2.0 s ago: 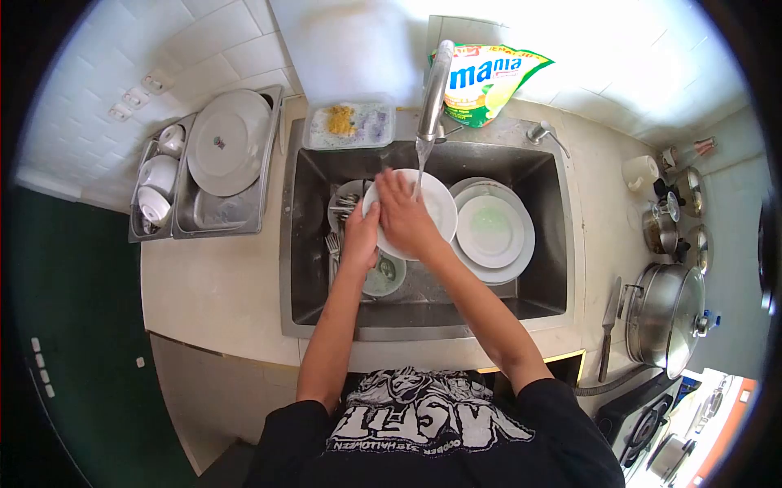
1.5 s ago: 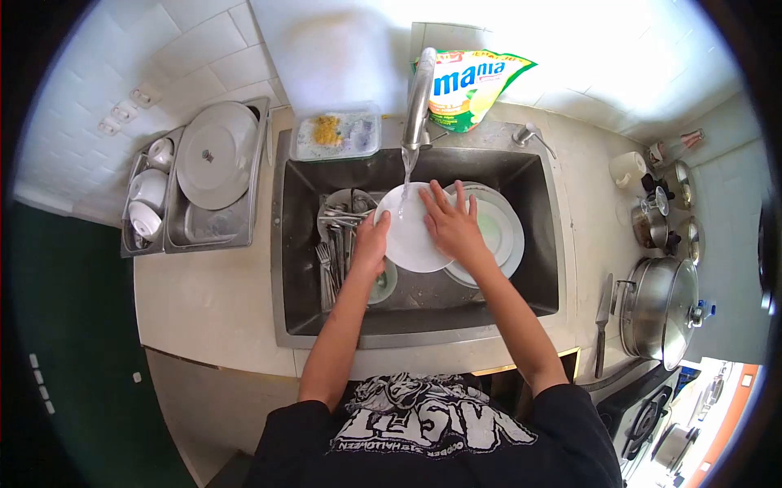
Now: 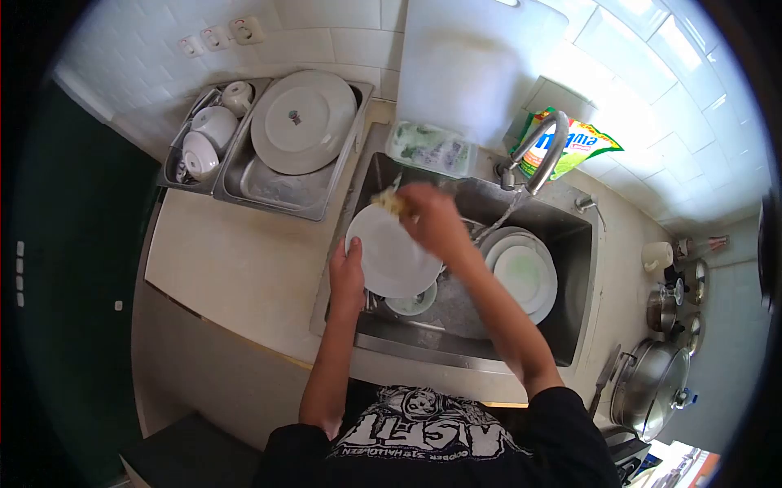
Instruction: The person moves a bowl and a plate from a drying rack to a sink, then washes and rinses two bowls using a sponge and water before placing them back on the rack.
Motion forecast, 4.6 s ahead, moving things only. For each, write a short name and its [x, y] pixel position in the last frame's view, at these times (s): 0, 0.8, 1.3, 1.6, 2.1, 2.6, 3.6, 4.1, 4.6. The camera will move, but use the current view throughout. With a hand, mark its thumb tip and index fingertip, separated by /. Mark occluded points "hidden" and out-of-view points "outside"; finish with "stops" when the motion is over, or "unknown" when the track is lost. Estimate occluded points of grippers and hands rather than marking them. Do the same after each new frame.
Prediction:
small white plate: [393, 250] [410, 244] [415, 243] [432, 256] [402, 253] [411, 241] [404, 222] [398, 221] [408, 221]
yellow sponge: [391, 203] [418, 227] [422, 232] [424, 235] [419, 283] [453, 209] [392, 254] [394, 241] [404, 233]
left hand: [356, 238]/[363, 232] [372, 225]/[385, 224] [374, 226]/[386, 226] [396, 234]/[406, 235] [364, 233]/[374, 231] [357, 231]/[372, 218] [354, 222]/[367, 212] [350, 218]/[362, 208] [356, 221]/[370, 211]
right hand: [407, 211]/[402, 193] [430, 244]/[425, 217] [415, 292]/[407, 269] [429, 249]/[429, 227] [435, 291]/[425, 277] [441, 216]/[437, 217] [417, 272]/[406, 251] [409, 259]/[407, 234] [388, 263]/[374, 240]

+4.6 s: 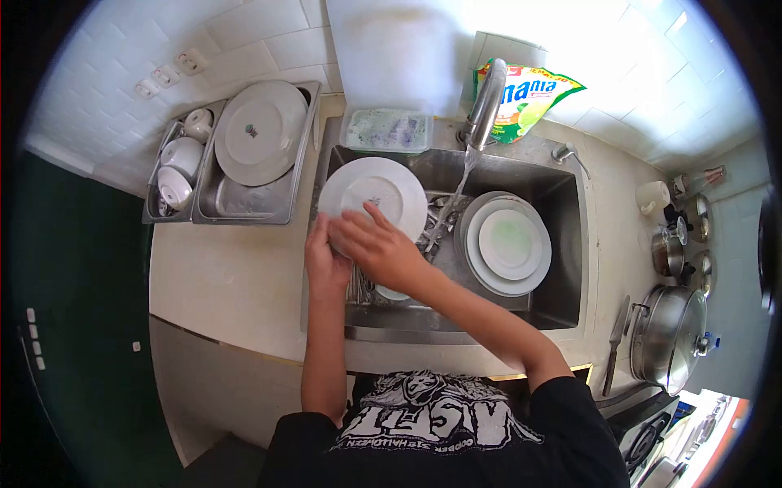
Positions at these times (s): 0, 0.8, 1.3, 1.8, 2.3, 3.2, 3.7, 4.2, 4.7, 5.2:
small white plate: [373, 206] [394, 219] [392, 224] [453, 226] [454, 211] [411, 245] [478, 217] [472, 219] [471, 226] [437, 222]
yellow sponge: [371, 219] [384, 206] [372, 122] [384, 129] stops
left hand: [320, 216]/[334, 204] [347, 213]/[360, 204] [348, 216]/[361, 211] [416, 208]/[427, 202] [413, 198]/[426, 194] [381, 222]/[387, 224] [426, 202]/[434, 204] [423, 221]/[437, 231] [438, 209]/[447, 207] [403, 205]/[409, 201]
right hand: [354, 251]/[334, 231] [384, 219]/[383, 194] [360, 121]/[367, 103] [436, 199]/[443, 173] [482, 265]/[480, 258] [449, 221]/[435, 223] [519, 196]/[506, 195] [498, 223]/[496, 220] [477, 235]/[485, 206] [439, 234]/[437, 204]

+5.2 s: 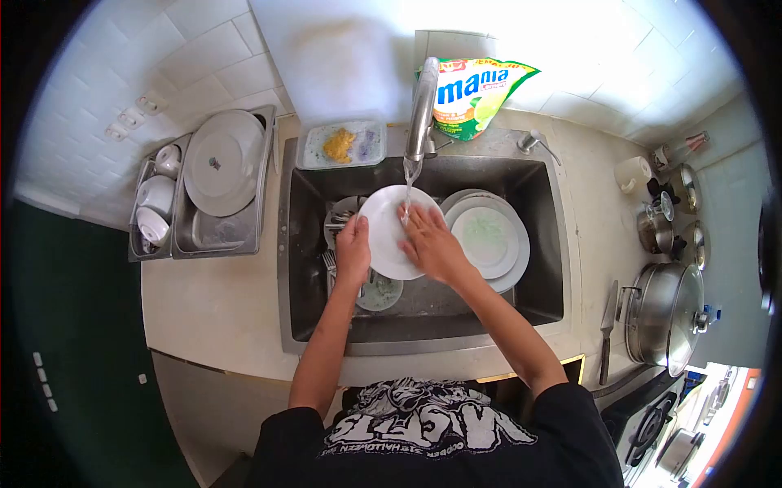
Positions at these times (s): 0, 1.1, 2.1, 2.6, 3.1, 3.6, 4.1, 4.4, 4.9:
small white plate: [401, 232] [448, 243] [395, 228] [408, 235] [439, 234] [394, 244] [386, 240] [422, 232] [434, 249]
left hand: [363, 219]/[371, 214] [405, 229]/[415, 229] [359, 225]/[368, 223] [370, 228]/[380, 225] [405, 233]/[413, 232] [360, 240]/[366, 232] [351, 242]/[356, 233] [384, 229]/[393, 222] [397, 224]/[414, 223]
right hand: [403, 244]/[397, 213] [466, 218]/[461, 210] [397, 242]/[400, 207] [438, 267]/[422, 249] [462, 220]/[463, 200] [414, 226]/[418, 219] [413, 220]/[415, 205] [451, 230]/[443, 217] [475, 266]/[446, 241]

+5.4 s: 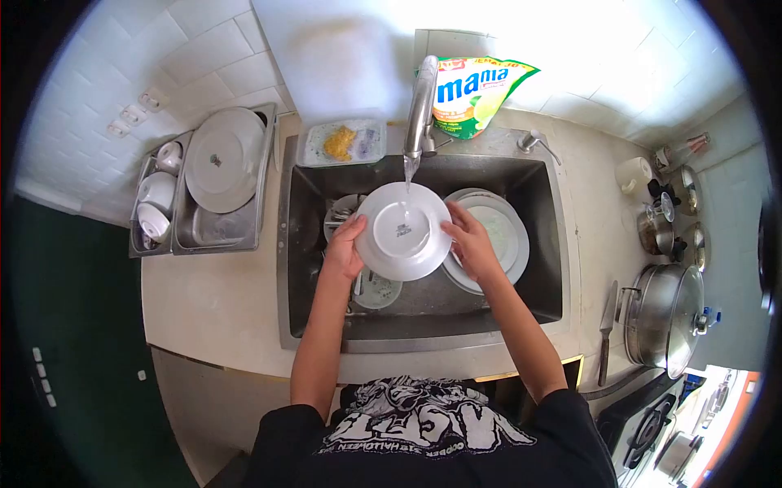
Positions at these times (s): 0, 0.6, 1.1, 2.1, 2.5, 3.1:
small white plate: [403, 231] [420, 211] [467, 226] [360, 272] [285, 247] [207, 190]
left hand: [364, 217]/[375, 209] [367, 197]/[380, 192] [415, 243]/[425, 238] [309, 262]/[320, 254] [246, 254]/[253, 243] [186, 212]/[189, 204]
right hand: [445, 223]/[445, 205] [463, 199]/[450, 191] [512, 216]/[498, 206] [402, 261]/[397, 246] [317, 230]/[315, 216] [207, 179]/[231, 147]

